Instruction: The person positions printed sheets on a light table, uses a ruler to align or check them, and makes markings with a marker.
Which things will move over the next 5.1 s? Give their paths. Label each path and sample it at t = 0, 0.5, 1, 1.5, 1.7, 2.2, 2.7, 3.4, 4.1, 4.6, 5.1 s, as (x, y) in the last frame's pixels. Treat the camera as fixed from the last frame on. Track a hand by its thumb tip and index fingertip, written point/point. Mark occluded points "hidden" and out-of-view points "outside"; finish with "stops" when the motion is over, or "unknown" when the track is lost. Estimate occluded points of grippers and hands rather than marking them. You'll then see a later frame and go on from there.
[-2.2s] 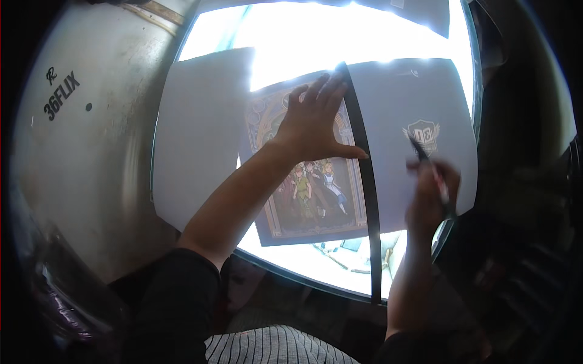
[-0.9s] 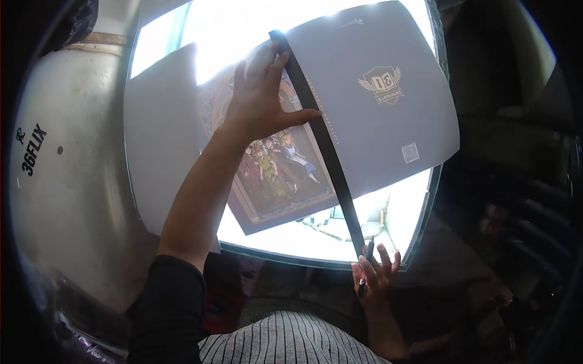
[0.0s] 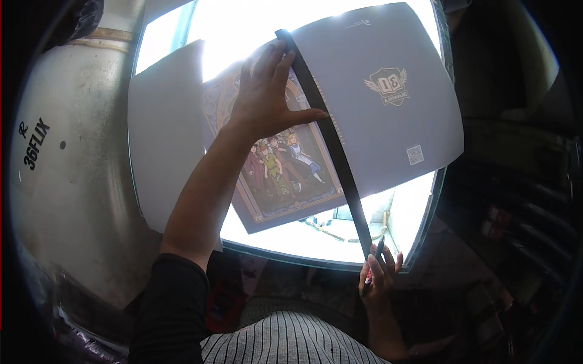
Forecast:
long dark ruler: (334, 147) (331, 143) (337, 144) (335, 144) (338, 144) (335, 142) (334, 140) (333, 148) (356, 140) (360, 138) (360, 136)
black marker pen: (374, 266) (373, 264) (376, 261) (375, 265) (376, 264) (396, 216) (320, 31) (408, 271) (394, 270) hidden hidden
printed cover sheet: (333, 125) (333, 125) (333, 125) (333, 125) (333, 125) (333, 125) (333, 125) (333, 118) outside outside outside
printed cover sheet: (167, 132) (167, 132) (167, 132) (167, 132) (167, 132) (167, 132) (167, 132) (167, 132) (167, 132) (167, 132) (149, 137)
right hand: (366, 261)/(369, 254) (366, 258)/(367, 252) (369, 260)/(370, 254) (370, 260)/(370, 255) (369, 261)/(370, 255) (387, 238)/(395, 211) (306, 28)/(311, 28) (378, 270)/(395, 263) (365, 271)/(383, 254) (373, 269)/(387, 255) (382, 266)/(399, 247)

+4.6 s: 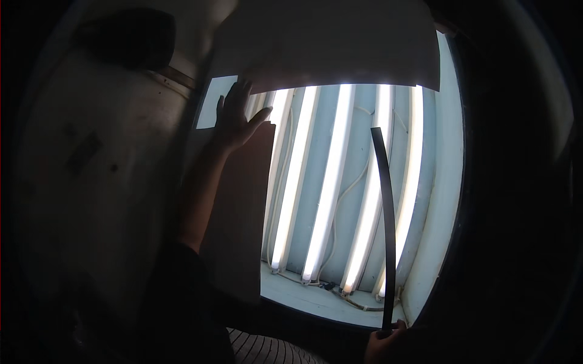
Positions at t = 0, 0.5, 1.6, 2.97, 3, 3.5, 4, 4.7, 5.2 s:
long dark ruler: (389, 226) (390, 226) (388, 228) (380, 242) (377, 239) (356, 247) (357, 245) (364, 243) (363, 242)
black marker pen: hidden hidden hidden (382, 340) (380, 340) (371, 348) (373, 346) stops
printed cover sheet: (237, 214) (219, 202) (336, 77) (376, 235) (376, 234) (376, 236) (375, 235) (370, 232) (368, 236)
left hand: (268, 109)/(248, 79) (248, 226)/(240, 199) (353, 156)/(336, 115) (365, 252)/(375, 216) (364, 248)/(374, 213) (362, 240)/(361, 208) (361, 239)/(362, 206) (360, 216)/(355, 177) (359, 217)/(353, 177)
right hand: (383, 330)/(396, 320) (391, 328)/(407, 315) (386, 323)/(402, 319) (373, 330)/(379, 328) (370, 330)/(376, 329) (353, 337)/(364, 337) (359, 336)/(368, 334) stops

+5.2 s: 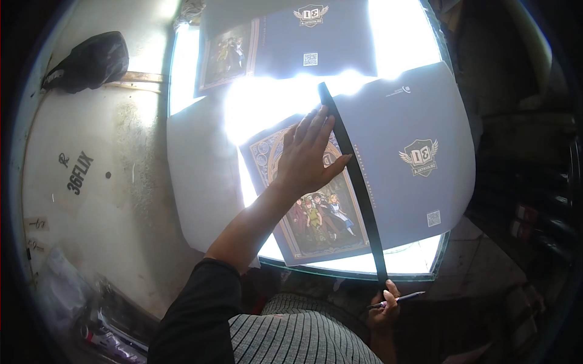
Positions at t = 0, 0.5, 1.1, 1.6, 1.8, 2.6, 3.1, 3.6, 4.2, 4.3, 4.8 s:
long dark ruler: (359, 183) (354, 189) (358, 197) (355, 184) (359, 186) (362, 187) (364, 203) (370, 200) (400, 166) (399, 166) (397, 163)
black marker pen: (398, 300) (396, 297) (393, 299) (408, 228) (381, 146) (383, 175) (404, 306) (412, 299) (435, 264) stops
left hand: (346, 155)/(329, 115) (349, 180)/(329, 107) (351, 181)/(336, 110) (349, 180)/(322, 109) (352, 181)/(328, 111) (353, 179)/(330, 110) (354, 182)/(331, 107) (300, 235)/(284, 209) (302, 226)/(261, 212) (303, 225)/(265, 213) (293, 217)/(256, 208)
right hand: (378, 292)/(386, 291) (375, 291)/(383, 287) (378, 293)/(384, 287) (402, 231)/(407, 214) (368, 138)/(371, 129) (372, 167)/(373, 161) (394, 291)/(400, 285) (399, 293)/(411, 290) (419, 255)/(433, 253) stops

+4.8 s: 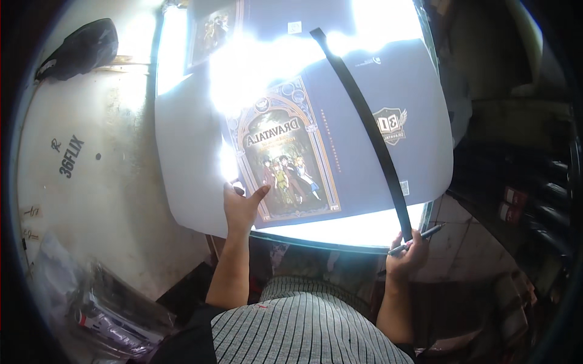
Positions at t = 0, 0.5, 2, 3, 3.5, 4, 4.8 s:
long dark ruler: (373, 130) (392, 125) (409, 120) (384, 128) (369, 125) (354, 128) (415, 71)
black marker pen: (415, 239) (420, 245) hidden (425, 240) (415, 238) (412, 238) (436, 223)
printed cover sheet: (333, 141) (286, 87) outside stops
printed cover sheet: hidden hidden hidden (285, 137) (258, 142) (267, 142) (330, 140)
white-backed printed sheet: (189, 150) (189, 150) (215, 150) (237, 156) (221, 164) (227, 164) (289, 169)
left hand: (269, 184)/(235, 177) (200, 91)/(179, 83) (306, 214)/(287, 185) (225, 163)/(200, 159) (187, 172)/(178, 183) (192, 171)/(176, 186) (242, 164)/(236, 157)
right hand: (401, 228)/(412, 227) (406, 234)/(419, 232) (415, 236)/(429, 230) (403, 239)/(415, 234) (396, 235)/(406, 229) (392, 235)/(404, 230) (415, 220)/(437, 213)

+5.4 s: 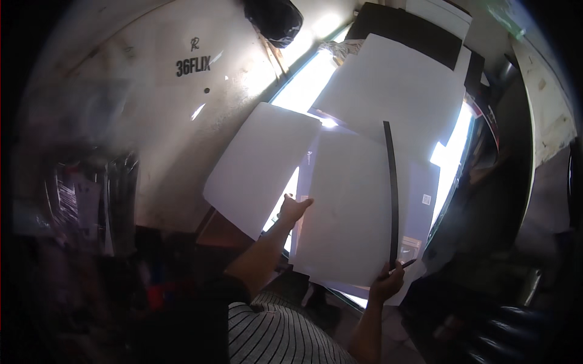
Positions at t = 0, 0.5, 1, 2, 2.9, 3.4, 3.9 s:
long dark ruler: (394, 191) (395, 191) (396, 194) (390, 194) (396, 193) (410, 187) (415, 237)
black marker pen: (401, 268) (399, 266) (398, 268) (396, 271) (401, 280) (400, 280) (395, 317)
printed cover sheet: (419, 209) (419, 209) (419, 209) (419, 209) (419, 209) (396, 214) (395, 215)
white-backed printed sheet: (351, 207) (373, 208) (375, 209) (255, 167) (307, 143) stops
left hand: (312, 197)/(290, 192) (342, 188)/(313, 185) (344, 161)/(322, 162) (250, 129)/(239, 116) (381, 110)/(393, 103) (399, 171)/(404, 147) (414, 182)/(418, 155)
right hand: (387, 261)/(395, 261) (390, 258)/(398, 258) (388, 259)/(397, 259) (383, 264)/(392, 264) (381, 274)/(393, 277) (382, 275)/(392, 278) (381, 309)/(390, 310)

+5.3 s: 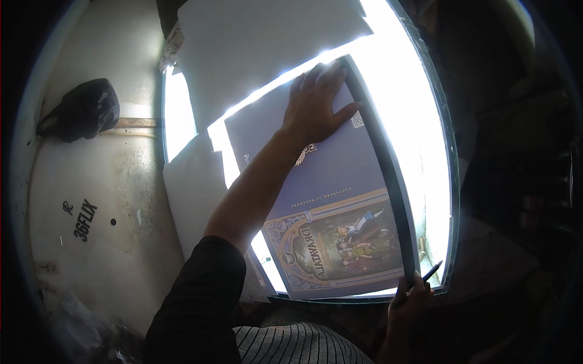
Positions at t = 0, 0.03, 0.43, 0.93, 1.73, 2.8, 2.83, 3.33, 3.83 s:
long dark ruler: (386, 167) (389, 168) (383, 187) (382, 199) (380, 200) (377, 171) (377, 171) (378, 169) (370, 166)
black marker pen: (425, 278) (427, 279) (415, 292) (413, 294) (410, 293) (412, 295) (413, 294) (413, 296) (435, 157)
left hand: (359, 105)/(341, 67) (361, 105)/(342, 66) (346, 105)/(330, 60) (340, 106)/(330, 62) (337, 105)/(328, 60) (347, 123)/(325, 67) (349, 123)/(326, 67) (356, 129)/(331, 68) (352, 133)/(317, 72)
right hand: (403, 277)/(417, 271) (404, 277)/(417, 272) (401, 286)/(412, 280) (398, 287)/(411, 283) (396, 288)/(407, 283) (402, 289)/(407, 283) (403, 289)/(408, 283) (404, 290)/(409, 284) (425, 168)/(427, 155)

